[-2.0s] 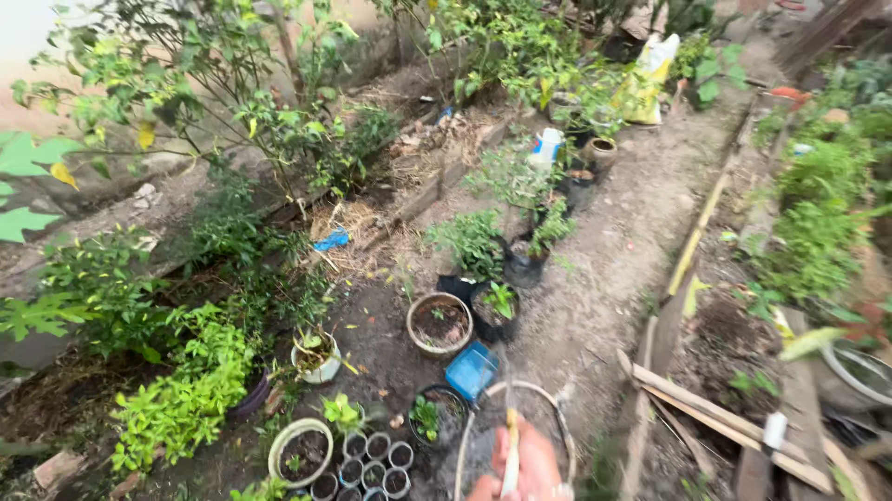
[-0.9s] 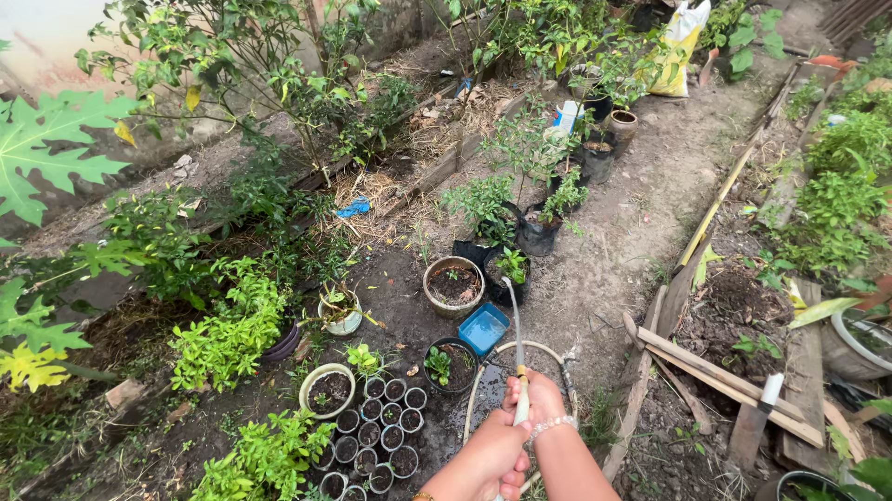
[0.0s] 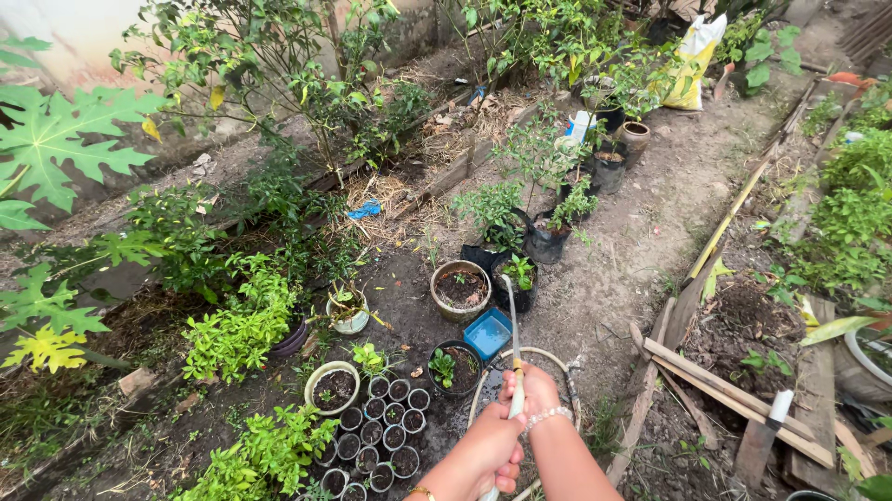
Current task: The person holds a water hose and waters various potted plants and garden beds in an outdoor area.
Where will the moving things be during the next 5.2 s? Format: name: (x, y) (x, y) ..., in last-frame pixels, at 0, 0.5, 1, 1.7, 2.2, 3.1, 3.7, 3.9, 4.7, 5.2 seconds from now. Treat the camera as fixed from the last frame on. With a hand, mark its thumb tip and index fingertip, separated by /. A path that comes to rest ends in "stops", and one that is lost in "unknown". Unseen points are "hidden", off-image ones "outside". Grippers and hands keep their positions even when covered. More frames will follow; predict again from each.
white garden hose: (519, 398) (505, 384) (503, 386) (502, 388) (513, 385) (520, 375) (522, 379) (524, 379) (548, 384) (549, 382)
left hand: (523, 417)/(520, 420) (509, 399)/(510, 398) (507, 403)/(506, 403) (505, 404)/(505, 402) (514, 407)/(513, 403) (525, 395)/(522, 393) (527, 399)/(524, 397) (529, 398)/(527, 397) (550, 403)/(551, 402) (552, 402)/(552, 401)
right hand: (521, 362)/(516, 368) (508, 340)/(501, 346) (507, 344)/(499, 351) (505, 344)/(499, 351) (524, 342)/(516, 348) (532, 327)/(523, 332) (533, 333)/(525, 337) (535, 334)/(527, 338) (567, 341)/(556, 344) (567, 340)/(555, 342)

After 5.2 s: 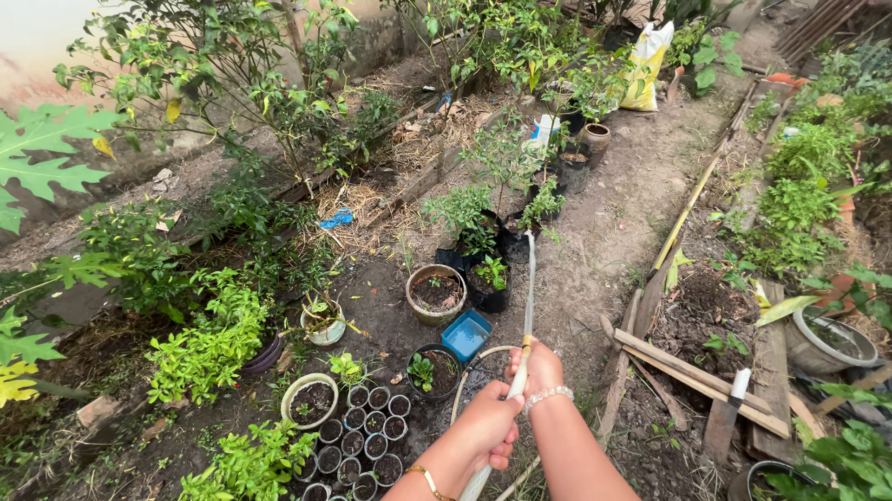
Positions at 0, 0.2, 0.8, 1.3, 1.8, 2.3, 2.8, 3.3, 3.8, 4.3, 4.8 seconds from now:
white garden hose: (519, 381) (519, 382) (517, 382) (513, 380) (504, 383) (513, 387) (513, 392) (466, 414) (458, 443) (447, 447) (452, 470)
left hand: (520, 400)/(521, 400) (520, 401)/(520, 400) (518, 400)/(519, 400) (514, 399)/(516, 398) (505, 402)/(506, 400) (514, 405)/(514, 403) (514, 409)/(515, 409) (467, 432)/(468, 432) (458, 461)/(458, 463) (449, 465)/(450, 468) (439, 495)/outside
right hand: (535, 339)/(524, 342) (534, 340)/(524, 342) (533, 338)/(523, 341) (528, 337)/(519, 340) (517, 339)/(510, 345) (529, 344)/(519, 348) (530, 348)/(521, 352) (472, 366)/(465, 375) (467, 404)/(460, 410) (452, 406)/(446, 411) (470, 404)/(463, 408)

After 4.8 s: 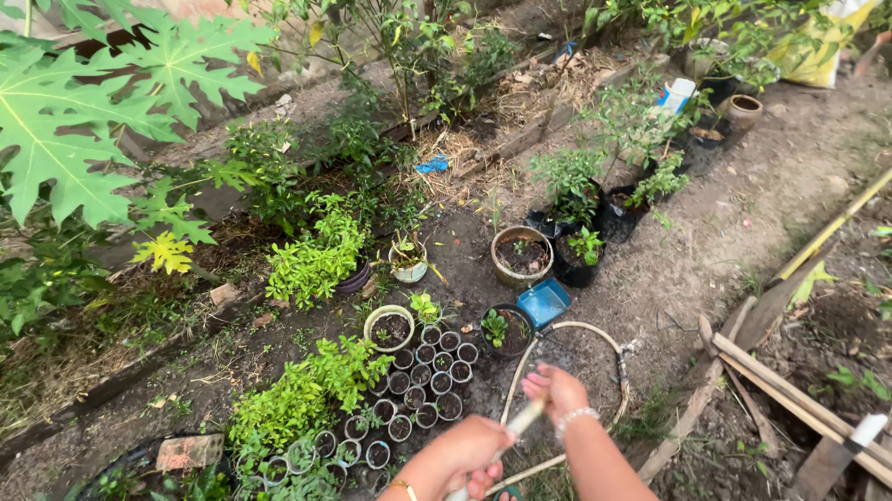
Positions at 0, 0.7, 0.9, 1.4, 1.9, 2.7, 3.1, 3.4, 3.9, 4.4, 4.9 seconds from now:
white garden hose: (521, 422) outside outside outside outside outside outside (463, 499) (492, 477) (538, 476) outside
left hand: (512, 439)/(511, 448) outside outside outside outside outside outside (447, 500)/outside (483, 478)/(480, 491) (528, 478)/(532, 496) outside
right hand: (548, 367)/(539, 370) outside outside outside outside outside outside outside/(476, 493) (507, 456)/(504, 469) (582, 445)/(572, 438) outside

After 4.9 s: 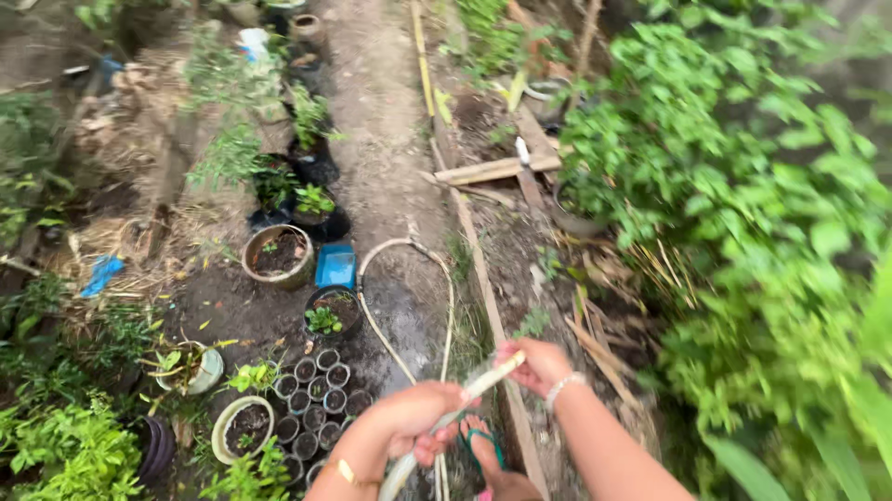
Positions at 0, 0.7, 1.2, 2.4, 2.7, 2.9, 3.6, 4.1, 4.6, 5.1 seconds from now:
white garden hose: (481, 383) outside outside outside outside outside outside outside outside outside
left hand: (465, 399)/(479, 408) outside outside outside outside outside outside outside outside outside
right hand: (517, 341)/(505, 346) outside outside outside outside outside outside outside outside outside

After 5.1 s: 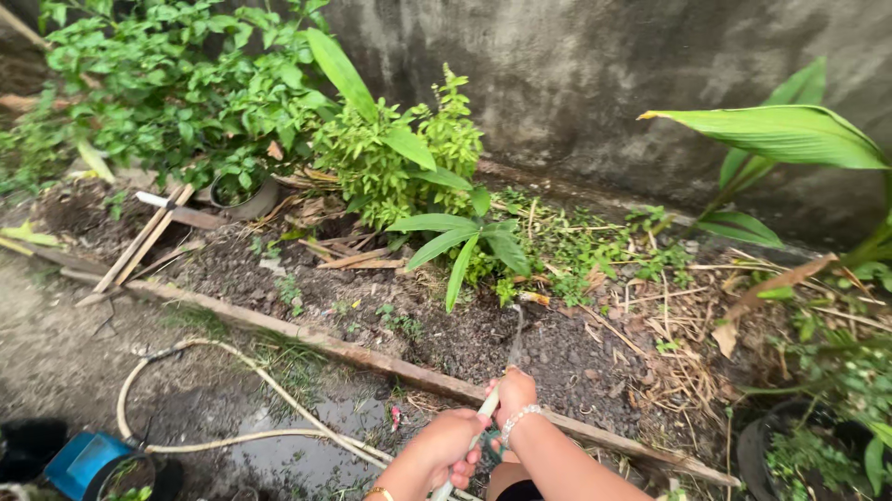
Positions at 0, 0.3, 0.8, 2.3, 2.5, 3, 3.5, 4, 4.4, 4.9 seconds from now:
white garden hose: (488, 406) (504, 403) (564, 409) (711, 379) (716, 384) (764, 416) (807, 475) outside outside outside
left hand: (486, 422)/(490, 437) (501, 417)/(504, 425) (570, 422)/(573, 429) (739, 357)/(742, 387) (748, 365)/(747, 392) (815, 409)/(801, 430) (879, 476)/(857, 494) outside outside outside
right hand: (512, 367)/(502, 370) (527, 368)/(518, 365) (582, 379)/(571, 382) (731, 341)/(717, 336) (736, 342)/(719, 346) (794, 386)/(777, 385) (842, 468)/(828, 465) outside outside outside

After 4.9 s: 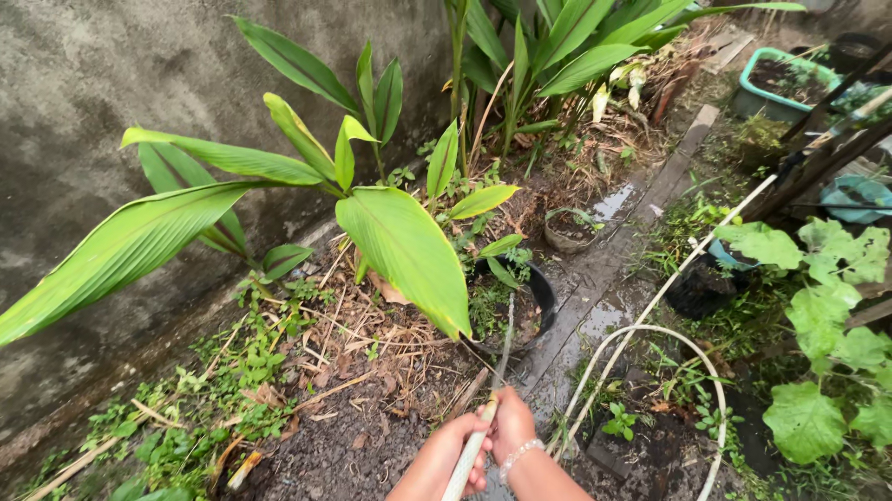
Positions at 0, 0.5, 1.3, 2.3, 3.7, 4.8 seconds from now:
white garden hose: (477, 437) (458, 410) (433, 417) (390, 456) (345, 491) outside
left hand: (482, 420)/(485, 443) (461, 393)/(467, 413) (437, 400)/(444, 418) (386, 443)/(392, 462) (320, 481)/(339, 489) outside
right hand: (500, 392)/(492, 400) (480, 361)/(472, 369) (452, 368)/(445, 376) (404, 398)/(398, 413) (347, 415)/(347, 426) outside

